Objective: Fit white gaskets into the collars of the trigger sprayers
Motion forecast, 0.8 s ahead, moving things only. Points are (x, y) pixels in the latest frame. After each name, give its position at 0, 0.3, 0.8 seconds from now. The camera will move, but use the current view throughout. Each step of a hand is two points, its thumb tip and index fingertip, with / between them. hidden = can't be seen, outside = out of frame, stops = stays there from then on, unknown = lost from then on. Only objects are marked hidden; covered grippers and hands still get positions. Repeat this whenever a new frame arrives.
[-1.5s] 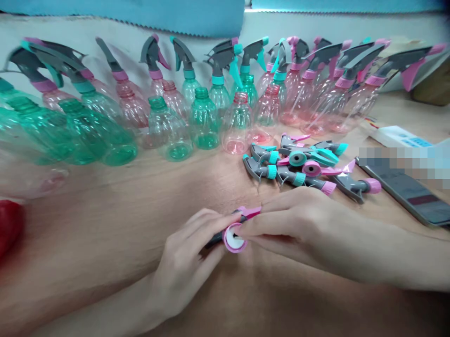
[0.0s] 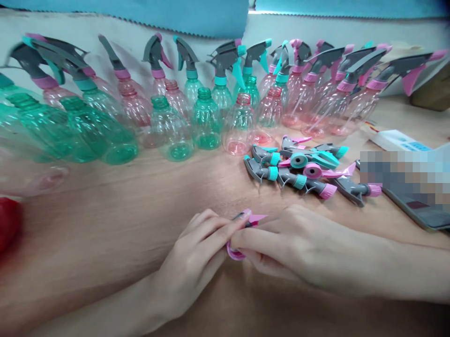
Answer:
pink and gray trigger sprayer: (237, 232) (237, 232) (223, 227)
white ring gasket: (235, 245) (236, 244) (227, 239)
left hand: (231, 244)/(250, 216) (232, 242)/(249, 216) (230, 237)/(238, 222)

